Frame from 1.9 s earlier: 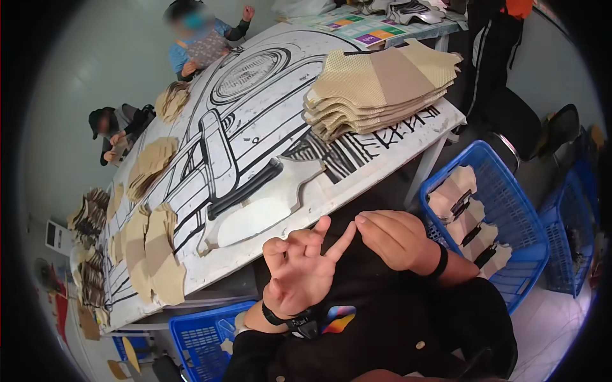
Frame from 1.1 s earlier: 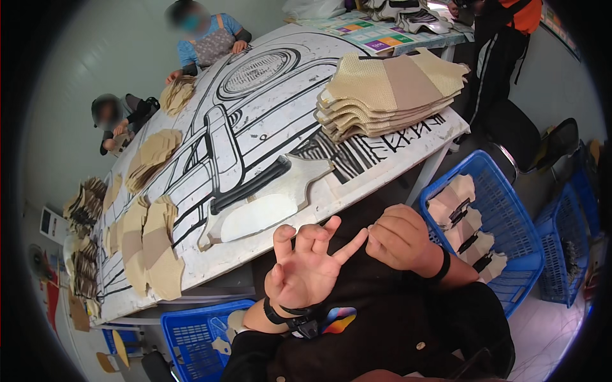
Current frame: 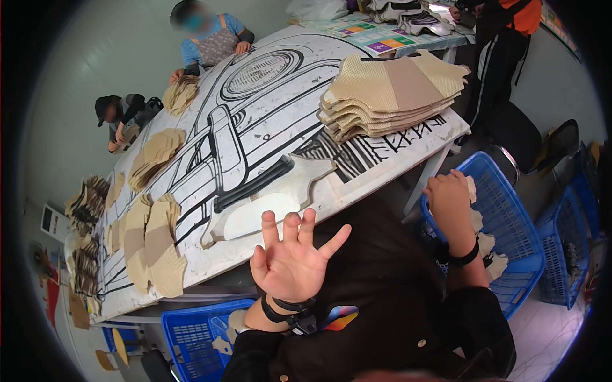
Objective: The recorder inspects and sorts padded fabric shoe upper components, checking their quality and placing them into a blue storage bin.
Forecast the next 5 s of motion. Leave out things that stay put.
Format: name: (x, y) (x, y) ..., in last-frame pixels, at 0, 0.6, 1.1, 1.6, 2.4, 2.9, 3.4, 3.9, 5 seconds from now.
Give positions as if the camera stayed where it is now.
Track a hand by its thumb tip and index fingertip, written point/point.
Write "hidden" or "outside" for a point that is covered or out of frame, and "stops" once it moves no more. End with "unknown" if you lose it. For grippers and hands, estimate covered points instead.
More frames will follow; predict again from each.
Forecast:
beige mesh panel with brown center: (134, 240) (134, 240) (134, 240) (134, 240) (134, 240) (135, 241) (127, 241) (211, 221) (265, 200)
left hand: (255, 251)/(266, 215) (252, 247)/(263, 214) (207, 253)/(209, 223) (174, 261)/(163, 256) (160, 247)/(150, 253) (160, 248)/(153, 249) (120, 250)/(118, 247) (242, 244)/(213, 214) (268, 230)/(259, 220)
right hand: (424, 192)/(431, 188) (425, 184)/(429, 184) (429, 177)/(428, 173) (427, 181)/(421, 175) (378, 211)/(373, 207) (327, 188)/(317, 184) (341, 201)/(331, 197) (309, 253)/(294, 229) (308, 208)/(306, 186)

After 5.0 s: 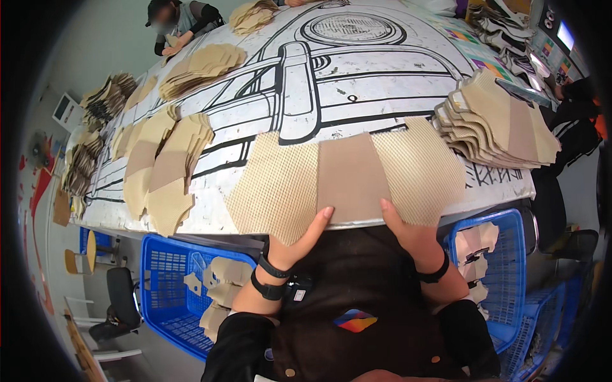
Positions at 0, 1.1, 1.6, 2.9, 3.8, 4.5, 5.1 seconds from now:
left hand: (326, 210)/(319, 193) (330, 215)/(326, 199) (328, 215)/(324, 200) (325, 212)/(319, 197) (327, 212)/(321, 199) (311, 211)/(305, 195) (317, 220)/(312, 195)
right hand: (381, 203)/(392, 179) (381, 211)/(386, 196) (378, 211)/(384, 200) (379, 214)/(383, 194) (379, 211)/(382, 198) (377, 209)/(383, 196) (379, 209)/(384, 191)

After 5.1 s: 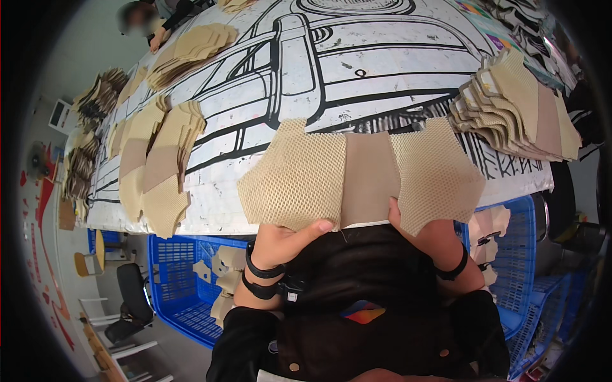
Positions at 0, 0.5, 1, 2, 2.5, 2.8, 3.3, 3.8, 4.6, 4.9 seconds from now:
left hand: (326, 220)/(318, 190) (321, 215)/(310, 191) (325, 215)/(316, 194) (324, 214)/(321, 197) (317, 216)/(312, 207) (310, 211)/(301, 201) (299, 211)/(287, 215) (300, 211)/(287, 218) (298, 209)/(286, 212) (297, 206)/(286, 209)
right hand: (394, 201)/(400, 182) (394, 204)/(402, 185) (404, 207)/(409, 188) (414, 200)/(421, 174) (427, 199)/(433, 178) (435, 199)/(446, 192) (439, 201)/(456, 204) stops

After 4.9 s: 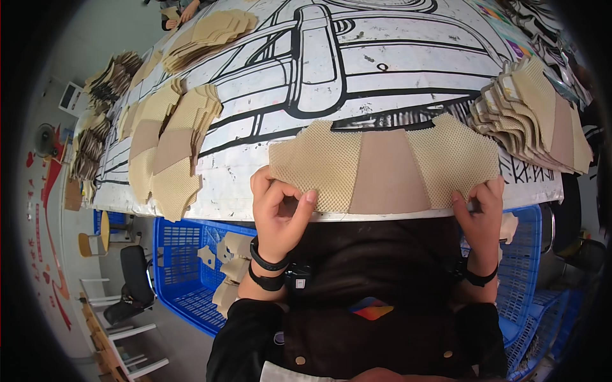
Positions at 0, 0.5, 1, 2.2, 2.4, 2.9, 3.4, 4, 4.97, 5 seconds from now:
white padded shoe upper with black collar: hidden hidden hidden hidden hidden (404, 179) (478, 185) (469, 237) (451, 267) (452, 265)
beige mesh panel with brown center: (387, 173) (387, 173) (387, 168) (387, 168) (393, 166) (413, 200) (475, 221) (473, 263) (464, 284) (465, 282)
left hand: (313, 195)/(301, 198) (310, 194)/(299, 199) (364, 231)/(372, 201) (359, 210)/(361, 176) (358, 205)/(365, 179) (397, 261)/(403, 234) (231, 325)/(265, 280) (376, 296)/(373, 227) (352, 277)/(360, 260) (350, 275)/(358, 258)
right hand: (455, 197)/(471, 203) (454, 199)/(470, 205) (403, 230)/(419, 209) (385, 249)/(381, 240) (376, 257)/(370, 243) (401, 220)/(382, 214) (443, 253)/(446, 217) (443, 256)/(428, 227) (418, 269)/(414, 251) (417, 270)/(415, 251)

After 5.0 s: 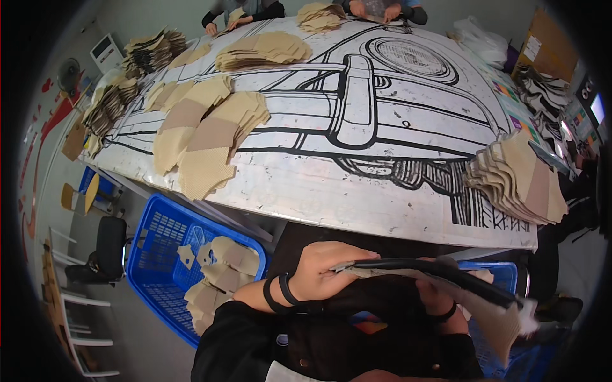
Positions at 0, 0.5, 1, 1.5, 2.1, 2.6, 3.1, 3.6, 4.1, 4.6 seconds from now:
white padded shoe upper with black collar: (440, 273) (430, 233) (448, 272) (444, 258) (447, 260) (445, 258) (443, 257) (439, 262) (431, 278) (429, 281)
beige mesh panel with brown center: (449, 288) (419, 255) (427, 281) (427, 276) (425, 274) (418, 281) (422, 272) (420, 274) (418, 285) (416, 287)
left hand: (361, 269)/(373, 253) (334, 244)/(335, 232) (393, 285)/(408, 225) (401, 277)/(403, 243) (402, 282)/(413, 241) (400, 279)/(410, 233) (398, 280)/(412, 242) (405, 280)/(414, 257) (391, 285)/(417, 260) (392, 288)/(417, 266)
right hand: (409, 282)/(408, 266) (457, 279)/(470, 244) (423, 282)/(435, 243) (473, 300)/(502, 290) (457, 289)/(466, 288) (445, 304)/(459, 293) (447, 270)/(460, 269) (446, 274)/(465, 270) (442, 290)/(442, 271) (459, 289)/(457, 268)

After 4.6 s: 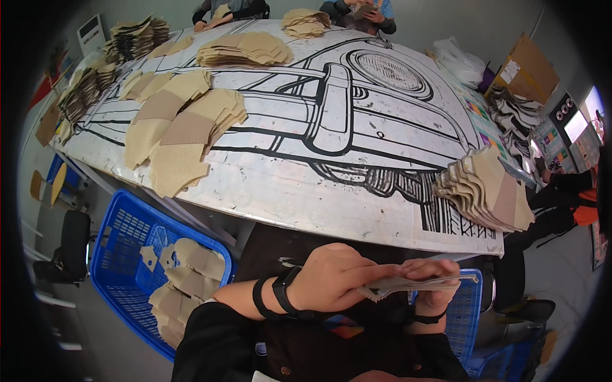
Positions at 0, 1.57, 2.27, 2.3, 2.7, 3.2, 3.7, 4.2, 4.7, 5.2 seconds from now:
white padded shoe upper with black collar: (406, 282) (387, 184) (365, 172) (365, 172) (365, 172) (365, 172) (361, 183) hidden hidden hidden
beige mesh panel with brown center: (394, 287) (387, 219) (367, 198) (367, 198) (367, 198) (367, 198) (359, 215) (477, 230) (497, 189) (495, 186)
left hand: (370, 290)/(396, 267) (335, 209)/(334, 176) (356, 233)/(348, 184) (356, 233)/(348, 183) (326, 247)/(323, 198) (278, 202)/(293, 192) (303, 228)/(316, 226) (209, 277)/(193, 244) (226, 264)/(215, 243) (237, 263)/(223, 247)
right hand: (436, 288)/(432, 270) (438, 216)/(440, 196) (376, 205)/(386, 177) (371, 202)/(383, 175) (401, 208)/(411, 191) (346, 235)/(352, 205) (356, 236)/(354, 211) (497, 272)/(507, 253) (499, 215)/(499, 186) (498, 209)/(500, 183)

